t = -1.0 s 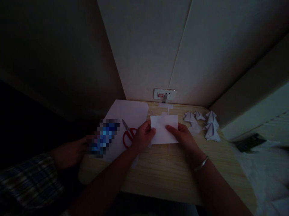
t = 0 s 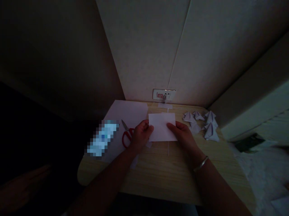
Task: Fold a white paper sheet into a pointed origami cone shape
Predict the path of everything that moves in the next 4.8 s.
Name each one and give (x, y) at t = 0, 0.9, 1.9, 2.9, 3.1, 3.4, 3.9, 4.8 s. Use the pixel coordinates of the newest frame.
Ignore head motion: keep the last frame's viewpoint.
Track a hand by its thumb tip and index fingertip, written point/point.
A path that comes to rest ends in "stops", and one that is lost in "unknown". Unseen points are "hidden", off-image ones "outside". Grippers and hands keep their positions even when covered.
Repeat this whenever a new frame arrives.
white paper sheet: (162, 127) (168, 117) (149, 116) stops
left hand: (154, 127)/(154, 124) (154, 124)/(153, 122) (144, 119)/(144, 120) stops
right hand: (168, 125)/(164, 125) (172, 121)/(171, 122) (159, 141)/(151, 137) (171, 127)/(169, 127) (171, 126)/(170, 127) (171, 127)/(170, 128) stops

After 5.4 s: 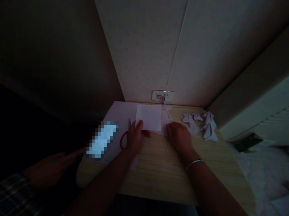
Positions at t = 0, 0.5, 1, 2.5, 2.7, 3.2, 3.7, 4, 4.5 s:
white paper sheet: (149, 118) (149, 118) (149, 118) (149, 118) (150, 118) (159, 124) (158, 127) (147, 130) (149, 135)
left hand: (143, 120)/(143, 122) (143, 121)/(143, 122) (144, 120)/(143, 122) (144, 120)/(143, 122) (144, 120)/(144, 121) (153, 126)/(154, 125) (149, 122)/(150, 120) (149, 123)/(143, 114) (153, 125)/(150, 119)
right hand: (168, 127)/(168, 130) (168, 127)/(168, 130) (168, 127)/(168, 130) (168, 126)/(168, 130) (168, 125)/(166, 127) (165, 126)/(164, 127) (165, 129)/(162, 125) (156, 140)/(150, 132) (153, 140)/(155, 134)

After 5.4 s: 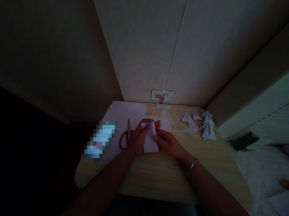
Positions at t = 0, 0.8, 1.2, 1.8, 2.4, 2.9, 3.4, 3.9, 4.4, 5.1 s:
white paper sheet: (150, 137) (149, 134) (149, 136) (156, 130) (164, 129) (158, 127) (158, 127) (161, 129) (158, 137) (161, 141)
left hand: (152, 125)/(151, 121) (153, 126)/(150, 118) (155, 128)/(151, 120) (143, 120)/(147, 118) (150, 123)/(149, 122) (149, 126)/(145, 125) (150, 125)/(150, 129) (143, 120)/(146, 124) (144, 120)/(151, 117) (145, 126)/(153, 120)
right hand: (153, 138)/(154, 141) (152, 138)/(156, 145) (151, 139)/(157, 146) (165, 125)/(161, 126) (182, 116)/(168, 124) (170, 122)/(165, 126) (168, 123)/(166, 128) (169, 122)/(170, 127) (164, 128)/(163, 134) (166, 127)/(163, 133)

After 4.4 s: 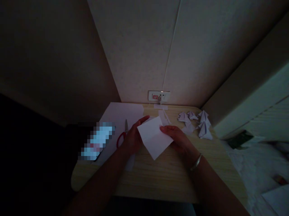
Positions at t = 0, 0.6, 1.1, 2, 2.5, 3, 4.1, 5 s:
white paper sheet: (155, 137) (158, 141) (161, 141) (156, 139) (156, 143) (156, 152) (156, 150) (160, 136)
left hand: (141, 120)/(148, 117) (142, 126)/(150, 120) (151, 133)/(154, 122) (152, 132)/(150, 130) (151, 133)/(151, 128) (151, 139)/(154, 137) (152, 133)/(149, 133) (151, 129)/(149, 124)
right hand: (161, 127)/(160, 134) (163, 127)/(160, 133) (164, 127)/(162, 131) (170, 123)/(166, 121) (168, 125)/(172, 124) (172, 133)/(170, 131) (172, 131)/(174, 136) (164, 125)/(167, 128)

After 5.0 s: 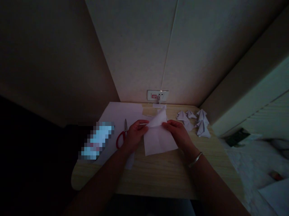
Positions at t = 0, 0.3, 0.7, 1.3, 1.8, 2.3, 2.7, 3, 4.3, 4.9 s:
white paper sheet: (159, 134) (160, 136) (158, 136) (157, 136) (158, 137) (158, 134) (157, 135) (157, 137) (161, 149) (161, 151)
left hand: (150, 128)/(148, 123) (150, 126)/(148, 125) (148, 126)/(147, 124) (148, 126)/(149, 124) (150, 127)/(147, 123) (142, 122)/(143, 120) (145, 124)/(144, 121) (147, 125)/(148, 123) (157, 134)/(156, 136) (157, 134)/(156, 138)
right hand: (162, 123)/(165, 127) (162, 124)/(168, 128) (161, 127)/(167, 129) (161, 124)/(166, 127) (161, 124)/(166, 126) (163, 122)/(168, 121) (163, 122)/(167, 119) (162, 124)/(166, 116) (167, 120)/(164, 119) (167, 119)/(165, 120)

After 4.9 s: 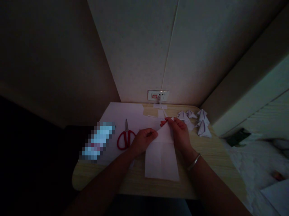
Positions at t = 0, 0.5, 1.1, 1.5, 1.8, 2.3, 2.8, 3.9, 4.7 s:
white paper sheet: (162, 151) (161, 152) (162, 150) (162, 151) (164, 151) (163, 154) (161, 156) (158, 139) (158, 136)
left hand: (158, 134)/(157, 137) (158, 134)/(156, 138) (158, 133)/(156, 137) (158, 133)/(156, 137) (158, 132)/(158, 136) (158, 134)/(157, 138) (159, 134)/(158, 138) (151, 126)/(151, 122) (150, 126)/(150, 123)
right hand: (168, 118)/(166, 119) (168, 118)/(166, 120) (158, 129)/(158, 128) (163, 124)/(163, 122) (164, 123)/(169, 118) (162, 123)/(163, 124) (165, 121)/(161, 121) (163, 123)/(161, 124) (161, 127)/(163, 128)

